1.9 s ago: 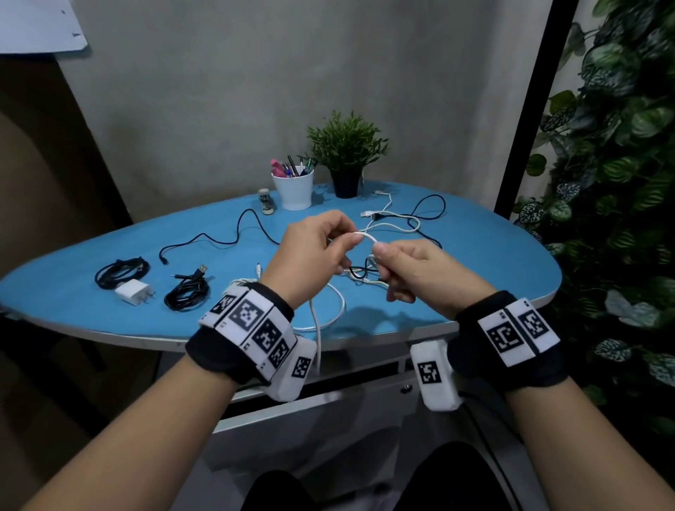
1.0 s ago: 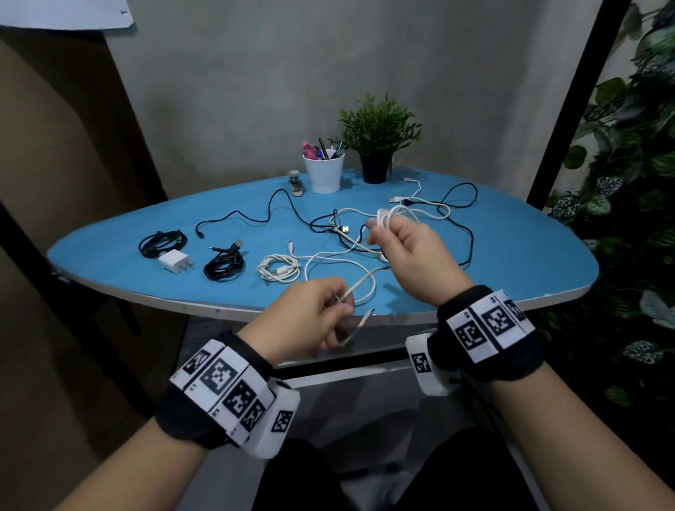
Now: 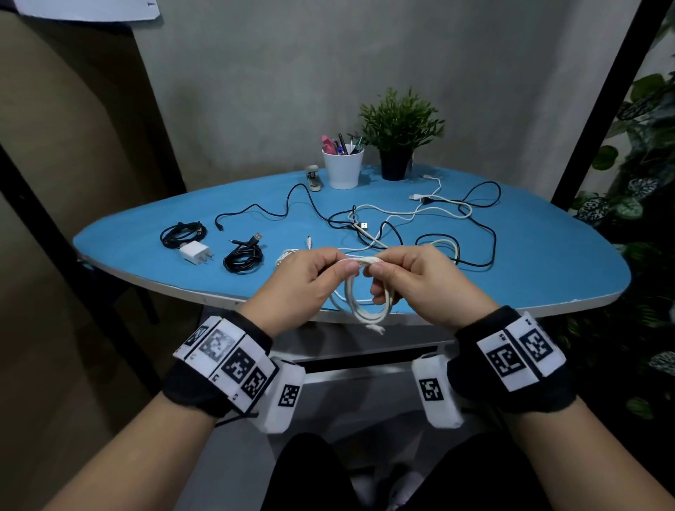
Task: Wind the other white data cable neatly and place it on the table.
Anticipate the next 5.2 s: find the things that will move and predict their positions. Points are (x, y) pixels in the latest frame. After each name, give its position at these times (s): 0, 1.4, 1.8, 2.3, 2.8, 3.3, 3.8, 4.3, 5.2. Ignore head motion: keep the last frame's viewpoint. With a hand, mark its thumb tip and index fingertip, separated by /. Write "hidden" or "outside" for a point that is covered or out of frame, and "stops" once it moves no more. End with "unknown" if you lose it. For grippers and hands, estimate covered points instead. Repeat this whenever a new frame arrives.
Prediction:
thick white USB cable: (368, 289) (368, 255) (393, 239) (378, 229) (374, 230) (377, 229) (353, 239) (356, 248) (355, 249)
left hand: (355, 260)/(355, 276) (378, 311)/(367, 286) (363, 300)/(347, 290) (329, 229)/(319, 234) (358, 254)/(368, 250) (368, 256)/(387, 263) (332, 231)/(339, 253) (350, 258)/(354, 262) (344, 268)/(346, 265)
right hand: (370, 265)/(362, 279) (381, 231)/(369, 233) (409, 213)/(397, 219) (398, 209)/(384, 220) (393, 212)/(380, 221) (395, 217)/(384, 217) (367, 249)/(359, 254) (376, 236)/(369, 251) (366, 246)/(376, 242)

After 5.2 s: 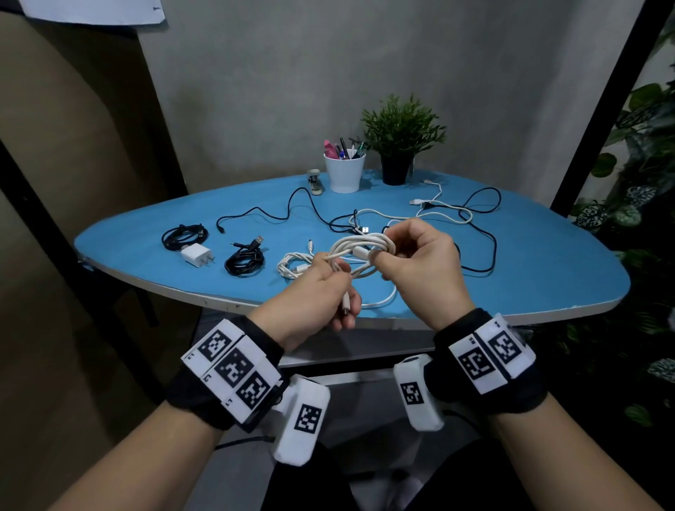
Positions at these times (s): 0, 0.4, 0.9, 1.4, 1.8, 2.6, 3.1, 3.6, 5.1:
thick white USB cable: (358, 254) (363, 244) (352, 244) (359, 236) (354, 231) (357, 237) (366, 249) (365, 250) (352, 242)
left hand: (346, 272)/(348, 269) (346, 258)/(346, 271) (333, 237)/(323, 245) (345, 244)/(354, 248) (338, 235)/(345, 236) (346, 258)/(350, 244) (349, 263)/(349, 254) (346, 265)/(349, 269) (343, 241)/(340, 238)
right hand: (368, 251)/(379, 247) (375, 257)/(369, 258) (350, 285)/(345, 265) (375, 247)/(371, 252) (369, 243)/(368, 258) (365, 256)/(364, 263) (360, 274)/(364, 277) (361, 274)/(364, 276) (344, 271)/(354, 272)

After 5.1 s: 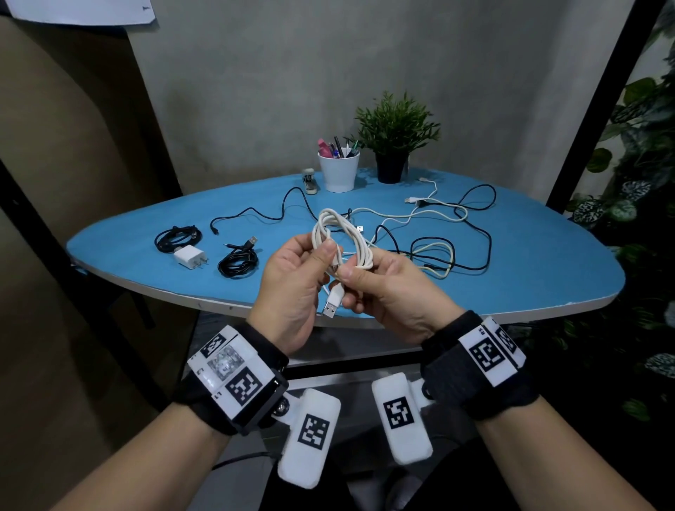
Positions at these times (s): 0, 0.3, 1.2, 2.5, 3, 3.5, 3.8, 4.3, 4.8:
thick white USB cable: (343, 242) (340, 248) (348, 242) (339, 263) (345, 270) (339, 284) (349, 285) (355, 274) (347, 279)
left hand: (333, 241)/(330, 238) (339, 252)/(328, 247) (315, 230)/(341, 246) (325, 229)/(316, 264) (340, 260)/(346, 260) (334, 253)/(351, 272) (342, 267)/(348, 280) (335, 246)/(344, 241) (303, 222)/(323, 224)
right hand: (336, 272)/(344, 272) (333, 279)/(345, 274) (357, 258)/(361, 258) (363, 283)/(357, 295) (371, 259)/(368, 265) (359, 253)/(355, 262) (357, 251)/(355, 253) (359, 262)/(359, 262) (351, 261)/(345, 264)

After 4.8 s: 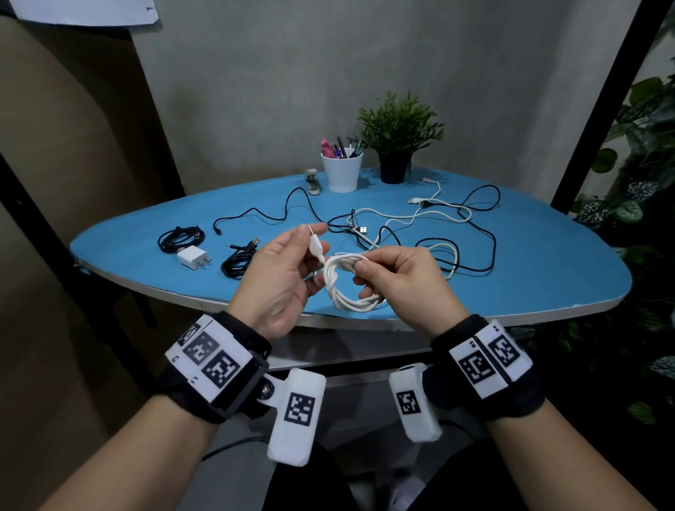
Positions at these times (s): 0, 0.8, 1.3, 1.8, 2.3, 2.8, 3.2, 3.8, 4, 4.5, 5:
thick white USB cable: (351, 280) (356, 311) (354, 312) (353, 306) (362, 298) (347, 290) (349, 290) (343, 293) (345, 291) (334, 305) (302, 254)
left hand: (307, 224)/(327, 225) (357, 298)/(351, 290) (354, 307)/(342, 288) (350, 286)/(333, 281) (352, 307)/(341, 285) (333, 269)/(330, 267) (335, 263)/(340, 257) (327, 267)/(323, 269) (326, 267)/(339, 262) (320, 289)/(323, 288) (282, 246)/(275, 244)
right hand: (356, 262)/(349, 265) (358, 271)/(355, 282) (350, 278)/(353, 284) (349, 296)/(345, 283) (351, 284)/(348, 277) (353, 272)/(340, 267) (356, 274)/(346, 261) (351, 287)/(347, 277) (354, 282)/(352, 271) (339, 286)/(340, 281) (313, 238)/(314, 232)

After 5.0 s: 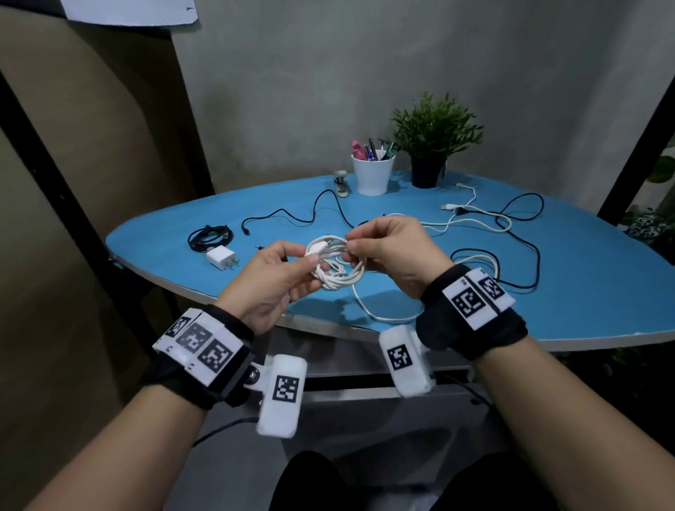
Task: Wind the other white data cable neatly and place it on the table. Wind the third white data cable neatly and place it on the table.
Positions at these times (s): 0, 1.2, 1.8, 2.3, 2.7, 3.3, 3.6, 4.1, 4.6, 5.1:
thick white USB cable: (335, 262) (332, 240) stops
thin white USB cable: (374, 314) (407, 166) (426, 238) (412, 228) (410, 248) (417, 226) (420, 224) (432, 290) (456, 300) (444, 266)
left hand: (315, 252)/(308, 250) (313, 208)/(316, 226) (387, 264)/(388, 277) (355, 249)/(355, 235) (333, 244)/(333, 248) (351, 222)/(353, 225) (364, 235)/(368, 232) (381, 309)/(391, 311) (419, 299)/(418, 304) (416, 243)/(409, 249)
right hand: (347, 246)/(349, 240) (430, 145)/(434, 148) (461, 193)/(451, 211) (507, 225)/(488, 231) (559, 242)/(548, 241) (512, 255)/(510, 248) (500, 253)/(486, 259) (537, 252)/(533, 218) (520, 249)/(499, 231) (471, 276)/(472, 318)

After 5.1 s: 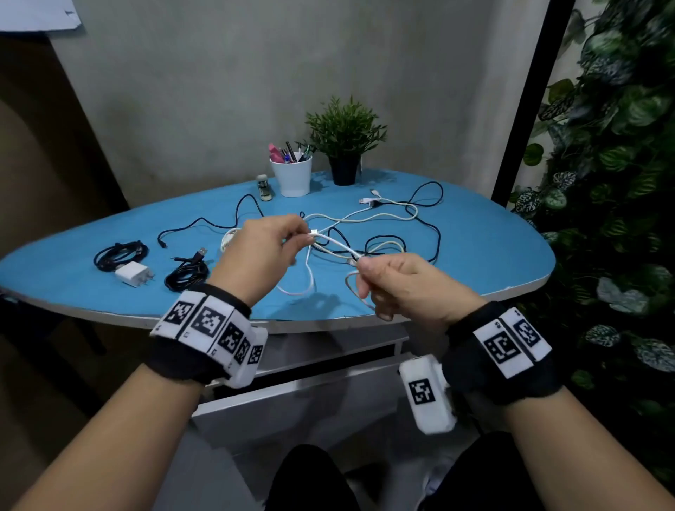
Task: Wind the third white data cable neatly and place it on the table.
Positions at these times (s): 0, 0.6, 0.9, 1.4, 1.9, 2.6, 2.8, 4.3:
thin white USB cable: (337, 251) (393, 272) (360, 265) (370, 256) (377, 254) (347, 255) (373, 242) (347, 268)
left hand: (314, 234)/(309, 239) (363, 341)/(356, 348) (332, 257)/(324, 268) (336, 263)/(337, 273) (345, 310)/(337, 322) (312, 251)/(318, 255) (330, 287)/(336, 294) (323, 245)/(322, 265)
right hand: (356, 256)/(359, 292) (418, 207)/(404, 201) (377, 258)/(365, 262) (381, 218)/(375, 248) (379, 224)/(365, 227) (365, 231)/(360, 271) (389, 208)/(372, 233) (361, 251)/(353, 262)

